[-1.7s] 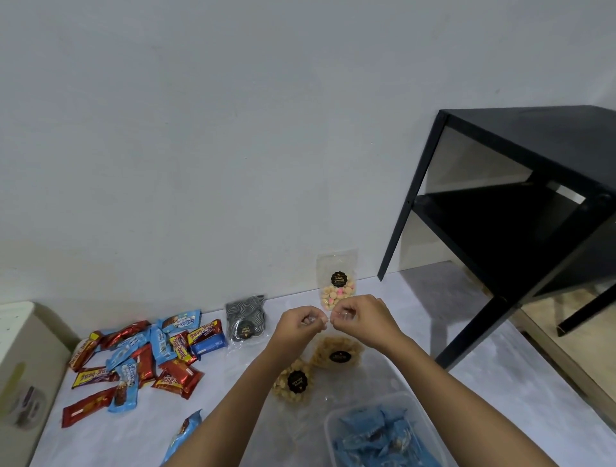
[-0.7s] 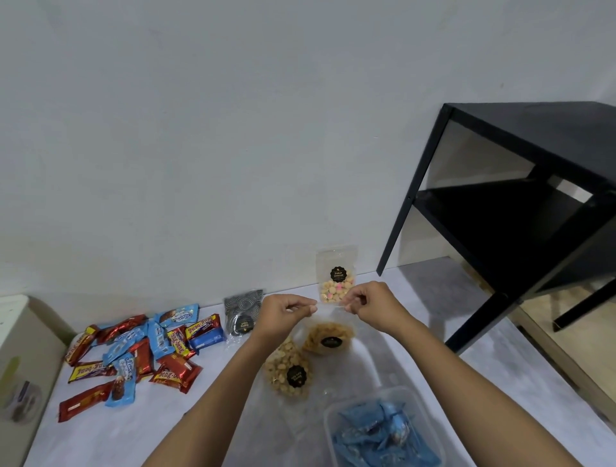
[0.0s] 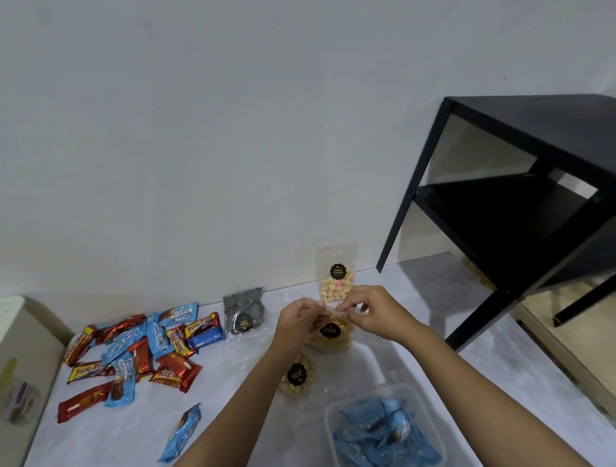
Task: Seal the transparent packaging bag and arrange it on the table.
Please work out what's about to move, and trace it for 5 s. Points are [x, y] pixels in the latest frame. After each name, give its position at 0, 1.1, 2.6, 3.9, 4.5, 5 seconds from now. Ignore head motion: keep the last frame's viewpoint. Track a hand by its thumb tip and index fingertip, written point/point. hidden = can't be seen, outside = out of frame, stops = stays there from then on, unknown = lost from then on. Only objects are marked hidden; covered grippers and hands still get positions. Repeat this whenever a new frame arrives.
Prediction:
clear bag of orange snack sticks: [330, 330] [332, 339] [330, 337] [337, 315] [339, 280] [338, 288]
left hand: [323, 304]/[327, 312] [319, 309]/[322, 317] [317, 310]/[320, 315] [327, 292]/[329, 294] [340, 300]/[318, 265] [329, 309]/[314, 285]
right hand: [345, 313]/[334, 311] [327, 327]/[328, 321] [343, 314]/[341, 323] [359, 295]/[354, 295] [359, 243]/[357, 240] [368, 253]/[369, 247]

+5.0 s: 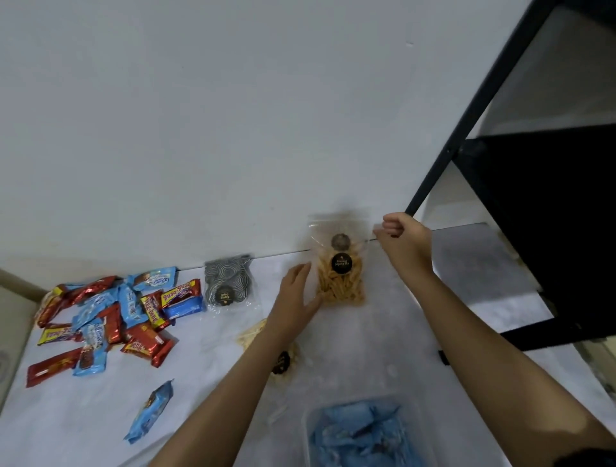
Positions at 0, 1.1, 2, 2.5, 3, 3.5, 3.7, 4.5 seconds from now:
clear bag of pale yellow snacks: [279, 358] [269, 355] [277, 376] [272, 382] [268, 391] [272, 393] [274, 392] [278, 394]
left hand: [323, 291]/[309, 259] [267, 373]/[262, 332] [259, 366]/[264, 368] [239, 363]/[248, 345] [234, 365]/[239, 367] [237, 359]/[246, 364] [241, 357]/[247, 360] [260, 358]/[264, 366]
right hand: [379, 227]/[381, 218] [316, 374]/[309, 377] [286, 353]/[276, 350] [298, 364]/[298, 352] [300, 367]/[303, 370] [302, 373]/[304, 386] [298, 377]/[302, 384] [291, 372]/[288, 380]

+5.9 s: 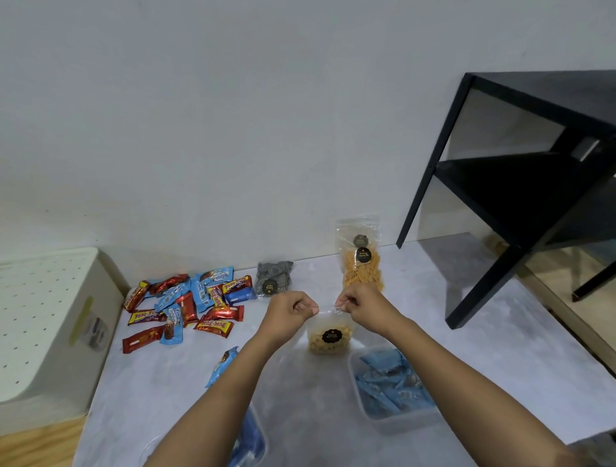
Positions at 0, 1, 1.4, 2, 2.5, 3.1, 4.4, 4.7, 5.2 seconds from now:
clear bag of pale yellow snacks: [330, 334] [332, 332] [331, 332] [334, 332] [336, 334] [337, 336] [319, 289] [314, 266] [313, 253]
left hand: [317, 308]/[318, 309] [309, 304]/[317, 305] [329, 306]/[331, 307] [330, 300]/[319, 294] [330, 310]/[333, 312] [323, 320]/[333, 322] [316, 286]/[300, 268] [314, 271]/[291, 246] [308, 259]/[289, 238]
right hand: [349, 303]/[337, 308] [363, 303]/[352, 308] [342, 311]/[341, 310] [344, 307]/[343, 309] [341, 318]/[341, 314] [348, 317]/[343, 324] [334, 261]/[331, 265] [327, 238]/[324, 240] [328, 222]/[326, 222]

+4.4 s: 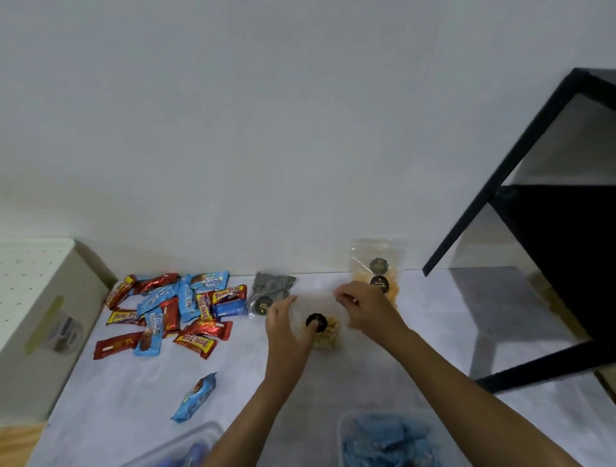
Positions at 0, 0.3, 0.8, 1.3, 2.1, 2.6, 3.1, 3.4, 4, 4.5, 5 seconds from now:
clear bag of pale yellow snacks: [319, 322] [318, 287] [320, 270] stops
clear bag of dark cookies: [268, 296] [268, 296] [268, 296] [268, 299] [259, 306] [273, 350] [297, 383] [298, 376] [296, 380] [299, 382] [300, 384]
left hand: [314, 321]/[297, 296] [317, 295]/[294, 262] [313, 278]/[293, 250] [255, 310]/[248, 296] [257, 348]/[247, 324] [279, 351]/[278, 321] [275, 362]/[280, 360] [272, 347]/[276, 334] [265, 345]/[270, 331] [267, 340]/[276, 343] [270, 337]/[277, 340]
right hand: [340, 295]/[335, 298] [337, 261]/[334, 262] [342, 240]/[339, 240] [320, 274]/[319, 271] [277, 338]/[268, 316] [294, 331]/[267, 316] [322, 360]/[319, 350] [346, 342]/[331, 337] [337, 346]/[328, 341] [343, 350]/[339, 355] [328, 357]/[330, 366]

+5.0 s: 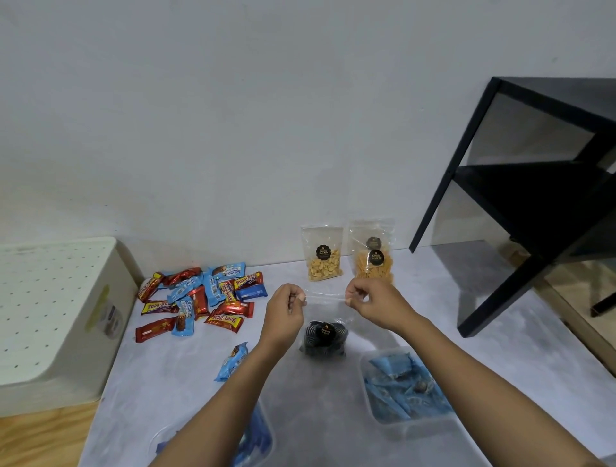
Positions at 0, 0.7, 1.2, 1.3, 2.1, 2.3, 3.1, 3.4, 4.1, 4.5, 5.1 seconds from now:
clear bag of dark cookies: [324, 330] [324, 334] [328, 337] [328, 337] [331, 338] [331, 337] [330, 333] [325, 338] [323, 339] [321, 335] [323, 299]
left hand: [298, 293]/[303, 294] [298, 297]/[305, 297] [303, 301]/[309, 302] [303, 302]/[308, 301] [304, 300]/[310, 302] [314, 300]/[317, 298] [324, 295]/[323, 308] [322, 300]/[326, 301] [318, 305]/[324, 306] [319, 296]/[323, 297] [335, 306]/[306, 276]
right hand: [346, 300]/[349, 304] [334, 304]/[336, 308] [328, 305]/[327, 310] [321, 307]/[326, 309] [349, 304]/[342, 305] [350, 307]/[347, 301] [345, 301]/[340, 300] [336, 313]/[336, 310] [338, 298]/[336, 308] [333, 291]/[335, 301] [340, 256]/[335, 255]

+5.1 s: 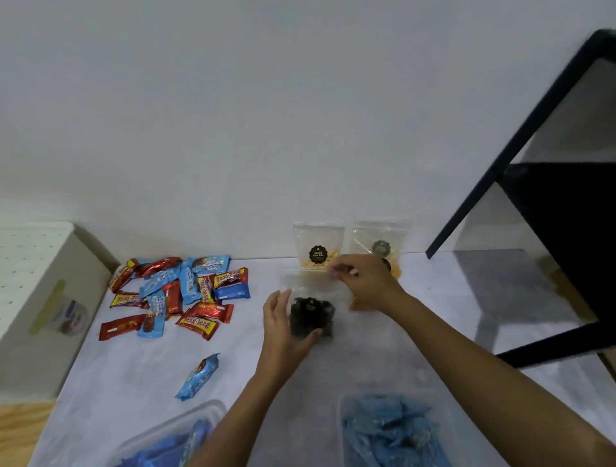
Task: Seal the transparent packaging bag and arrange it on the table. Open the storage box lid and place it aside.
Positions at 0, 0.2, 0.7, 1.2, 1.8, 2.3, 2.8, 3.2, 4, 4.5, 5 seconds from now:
clear bag of dark cookies: [312, 308] [318, 289] [324, 275] [322, 280] [309, 285] [309, 285] [309, 285] [309, 285] [309, 285] hidden hidden
white perforated box lid: [24, 265] [24, 265] [24, 265] [24, 265] [24, 265] [24, 265] [24, 265] [99, 279] [74, 257] outside outside
left hand: [320, 328]/[290, 288] [322, 311]/[293, 270] [333, 292]/[301, 255] [255, 348]/[218, 309] outside outside outside outside outside outside outside
right hand: [332, 270]/[326, 268] [340, 248]/[333, 244] [350, 229]/[348, 224] [319, 311]/[321, 286] outside outside outside outside/[21, 307] outside outside outside

